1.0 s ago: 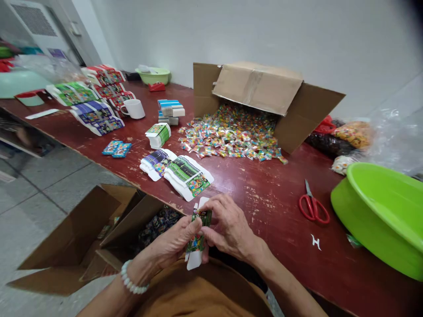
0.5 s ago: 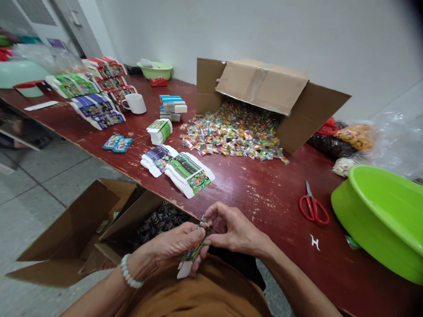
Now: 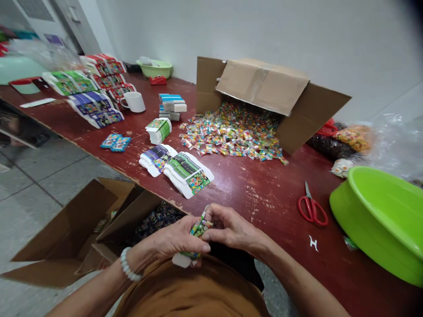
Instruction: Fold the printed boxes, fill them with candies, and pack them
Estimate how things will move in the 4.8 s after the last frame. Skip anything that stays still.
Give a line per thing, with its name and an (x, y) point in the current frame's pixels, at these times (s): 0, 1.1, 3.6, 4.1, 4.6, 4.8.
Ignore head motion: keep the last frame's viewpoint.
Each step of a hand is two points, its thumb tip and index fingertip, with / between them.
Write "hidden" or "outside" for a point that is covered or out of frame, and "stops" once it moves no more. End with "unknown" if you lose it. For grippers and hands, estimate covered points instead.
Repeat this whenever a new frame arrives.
small green printed candy box: (196, 236) (200, 223) hidden (173, 212) (192, 213) (191, 213)
handful of colorful wrapped candies: hidden hidden (246, 164) (249, 173) stops
left hand: (210, 251)/(208, 243) (204, 208)/(202, 207) unknown
right hand: (203, 239)/(207, 230) (207, 203)/(209, 200) (247, 151)/(244, 149) (221, 191)/(213, 187) (204, 209)/(201, 213) (199, 210)/(194, 203)

